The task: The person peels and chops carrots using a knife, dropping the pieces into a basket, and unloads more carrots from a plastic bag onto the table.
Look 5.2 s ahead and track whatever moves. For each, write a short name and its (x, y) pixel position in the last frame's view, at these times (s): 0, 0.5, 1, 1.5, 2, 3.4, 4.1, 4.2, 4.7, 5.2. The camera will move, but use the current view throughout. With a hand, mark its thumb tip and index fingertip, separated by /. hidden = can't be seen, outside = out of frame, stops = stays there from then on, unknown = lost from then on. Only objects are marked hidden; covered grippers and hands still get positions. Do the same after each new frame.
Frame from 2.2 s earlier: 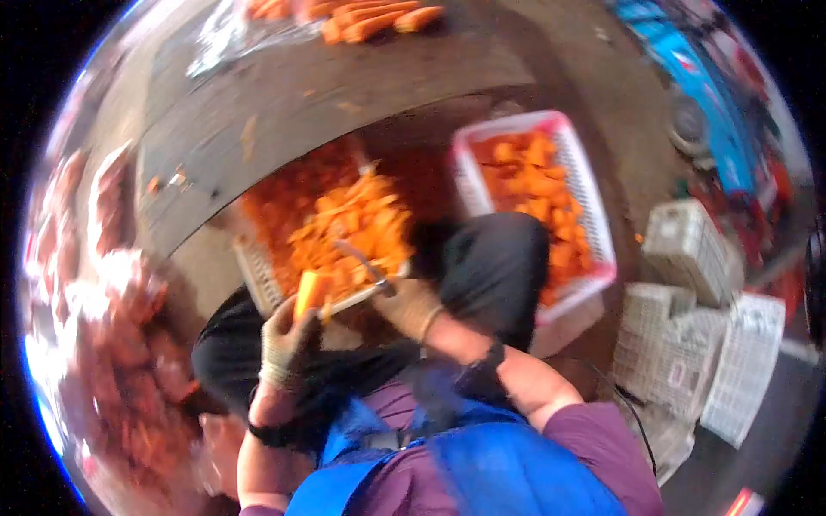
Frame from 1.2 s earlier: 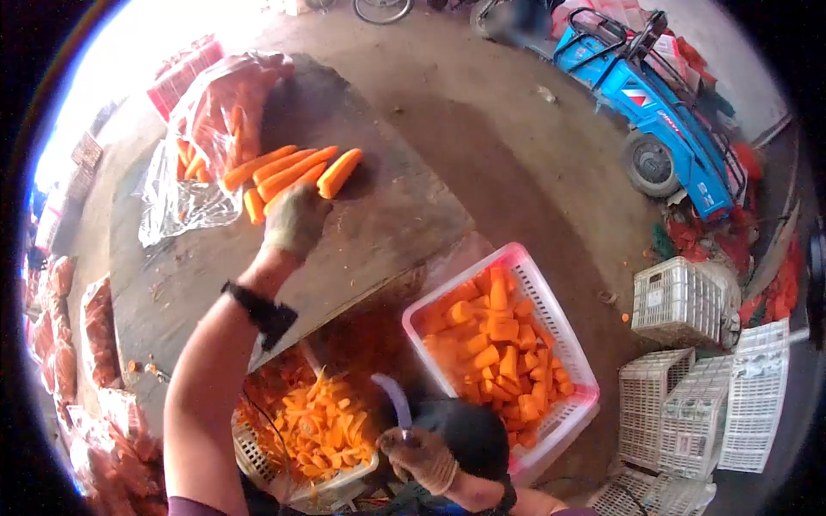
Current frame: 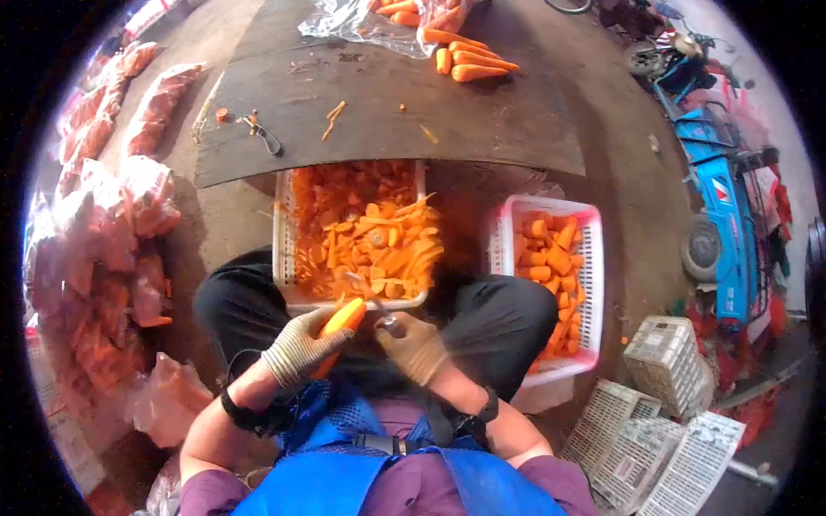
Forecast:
curved knife: (374, 301) (368, 295) (385, 269) (370, 270) (346, 280) (366, 301) (446, 281) (475, 279) (583, 303) (606, 324)
thick carrot: (338, 330) (337, 326) (299, 297) (301, 315) (323, 315) (311, 296) (468, 284) (503, 291) (615, 339) hidden
left hand: (354, 334)/(351, 317) (347, 338)/(345, 314) (291, 306)/(295, 281) (297, 349)/(286, 312) (328, 352)/(331, 312) (330, 329)/(330, 305) (470, 305)/(450, 308) (502, 312)/(477, 314) (601, 357)/(581, 332) (592, 260)/(586, 240)
right hand: (379, 330)/(386, 323) (370, 321)/(385, 317) (369, 312)/(366, 309) (354, 320)/(355, 311) (337, 322)/(345, 325) (372, 306)/(376, 309) (447, 316)/(445, 312) (463, 320)/(462, 315) (554, 335)/(556, 330) (581, 329)/(575, 330)

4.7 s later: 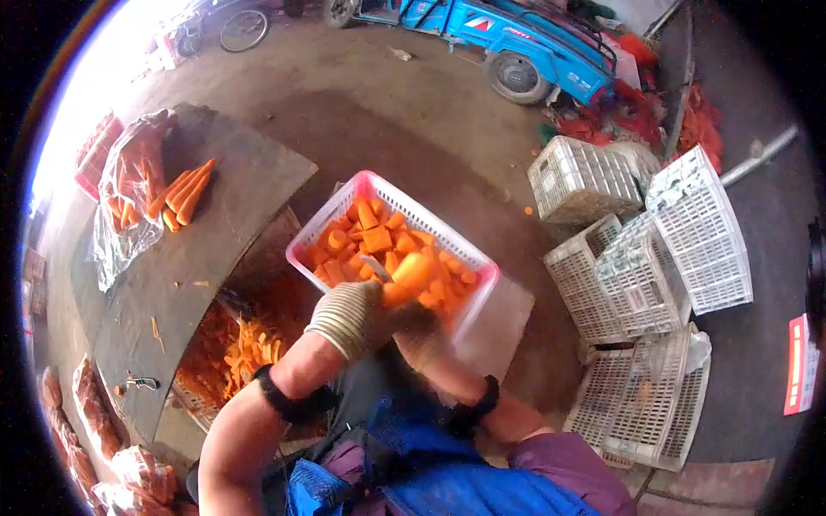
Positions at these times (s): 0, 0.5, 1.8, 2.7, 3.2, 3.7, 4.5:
curved knife: (381, 271) (432, 252) (329, 270) (265, 413) (238, 393) (237, 421) (251, 442)
tapered carrot: (192, 201) (192, 201) (192, 434) (194, 502) (230, 469) (249, 472) (246, 454)
left hand: (406, 311)/(374, 308) (339, 241)/(326, 230) (187, 434)/(203, 430) (189, 512)/(192, 485) (234, 490)/(223, 464) (247, 468)/(254, 458) (254, 458)/(251, 449)
right hand: (385, 320)/(385, 313) (414, 284)/(413, 288) (320, 314)/(327, 324) (279, 430)/(288, 424) (249, 422)/(253, 424) (253, 447)/(257, 434) (267, 438)/(266, 429)

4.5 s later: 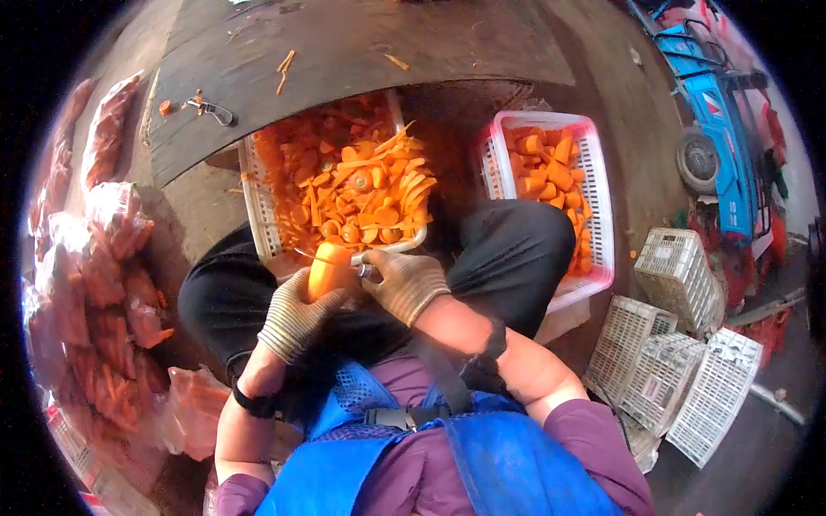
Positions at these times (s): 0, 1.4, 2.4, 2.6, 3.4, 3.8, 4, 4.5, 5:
curved knife: (338, 264) (404, 215) (576, 238) (568, 234) (614, 226) (598, 151) (591, 144) (582, 130) (554, 145)
tapered carrot: (328, 277) (383, 232) (640, 278) (653, 310) hidden hidden hidden hidden hidden
long slender carrot: outside outside outside outside outside outside outside outside (247, 152)
left hand: (343, 290)/(336, 274) (364, 256)/(372, 264) (603, 288)/(586, 278) (632, 322)/(618, 316) (388, 91)/(383, 93) outside outside outside (206, 121)/(257, 145)
right hand: (367, 273)/(372, 262) (412, 242)/(422, 246) (561, 277)/(558, 272) (554, 270)/(549, 269) (595, 232)/(584, 239) (564, 155)/(557, 166) (557, 150)/(554, 158) (550, 130)/(545, 140) (534, 164)/(530, 169)

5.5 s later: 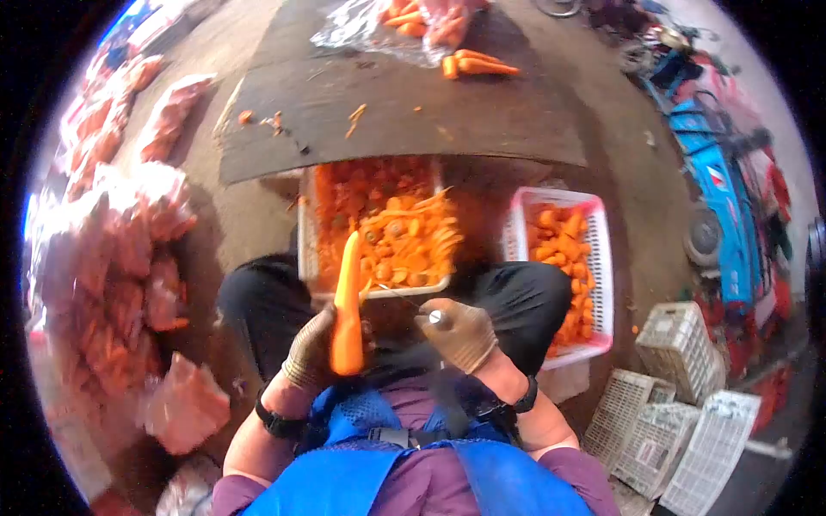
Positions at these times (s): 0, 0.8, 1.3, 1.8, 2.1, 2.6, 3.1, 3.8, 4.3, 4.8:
curved knife: (430, 317) (400, 260) (407, 274) (430, 244) (413, 249) (379, 277) (381, 286) (382, 287) (391, 292) (410, 261)
long slender carrot: (347, 307) (372, 298) (328, 275) (386, 307) (379, 316) (352, 305) (358, 300) (362, 303) (401, 333) (379, 269)
left hand: (327, 302)/(361, 312) (368, 317)/(362, 304) (321, 276)/(340, 281) (392, 303)/(385, 278) (383, 311)/(388, 295) (369, 306)/(366, 299) (373, 304)/(371, 301) (369, 308)/(368, 320) (402, 367)/(410, 324) (385, 285)/(382, 278)
right hand: (420, 319)/(429, 307) (412, 283)/(419, 286) (404, 298)/(412, 300) (421, 272)/(406, 275) (401, 281)/(401, 281) (392, 302)/(402, 287) (396, 303)/(401, 291) (389, 301)/(389, 297) (405, 303)/(409, 310) (414, 281)/(419, 287)

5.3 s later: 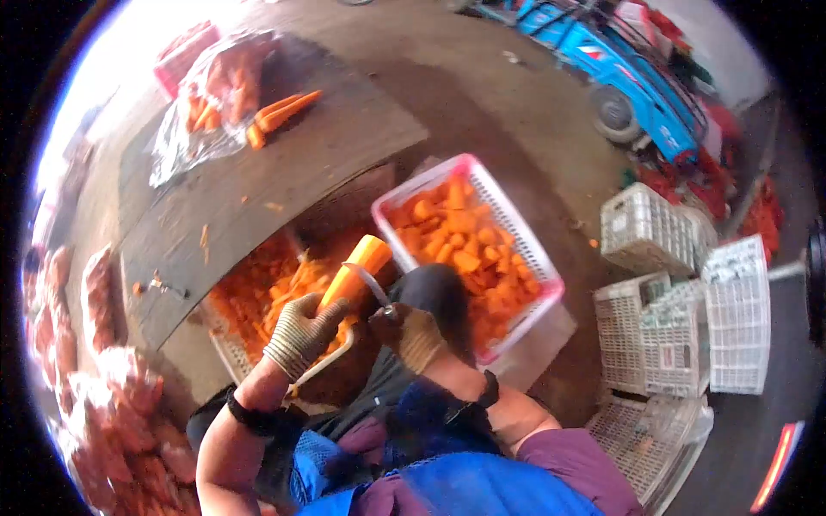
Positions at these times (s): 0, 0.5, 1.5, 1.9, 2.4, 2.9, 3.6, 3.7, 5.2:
curved knife: (372, 286) (461, 265) (503, 265) (466, 195) (425, 186) (413, 199) (294, 352) (293, 351) (296, 317)
long slender carrot: (351, 280) (497, 274) hidden hidden hidden hidden hidden hidden hidden
long pointed carrot: (288, 112) (288, 112) (288, 112) (288, 112) (294, 106) (211, 192) (268, 404) (270, 401) (303, 405)
left hand: (343, 303)/(340, 311) (482, 290)/(467, 293) (248, 245)/(248, 238) (258, 154)/(257, 147) (293, 110)/(280, 106) (216, 192)/(218, 195) (269, 425)/(257, 408) (269, 424)/(257, 407) (313, 423)/(308, 398)
right hand: (378, 325)/(378, 321) (460, 308)/(457, 307) (481, 286)/(479, 294) (435, 221)/(432, 234) (394, 213)/(397, 221) (391, 232)/(392, 246) (300, 375)/(311, 366) (300, 372)/(312, 364) (300, 355)/(293, 355)

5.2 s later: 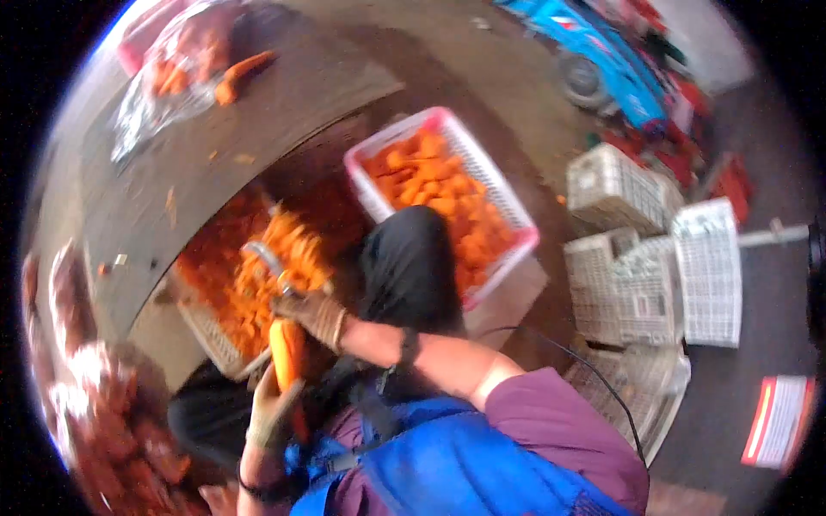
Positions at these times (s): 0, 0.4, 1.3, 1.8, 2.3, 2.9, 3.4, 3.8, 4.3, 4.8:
curved knife: (274, 267) (261, 302) (262, 350) (262, 349) (286, 310) (245, 329) (238, 326) (247, 340) (246, 326) (237, 327)
long pointed carrot: (288, 364) (260, 363) (252, 371) (258, 376) (232, 371) (239, 369) (244, 365) (235, 355) (246, 359) (246, 359)
left hand: (302, 382)/(293, 355) (266, 373)/(265, 362) (256, 379)/(261, 376) (238, 381)/(277, 385) (207, 370)/(235, 360) (215, 367)/(234, 344) (221, 364)/(233, 343) (211, 350)/(229, 336) (227, 352)/(239, 346) (232, 354)/(240, 349)
right hand: (280, 309)/(272, 310) (273, 332)/(287, 325) (279, 344)/(278, 337) (281, 346)/(286, 342) (291, 338)/(304, 331) (256, 361)/(270, 372) (243, 351)/(255, 367) (253, 368)/(266, 372) (254, 353)/(274, 349) (251, 347)/(269, 345)

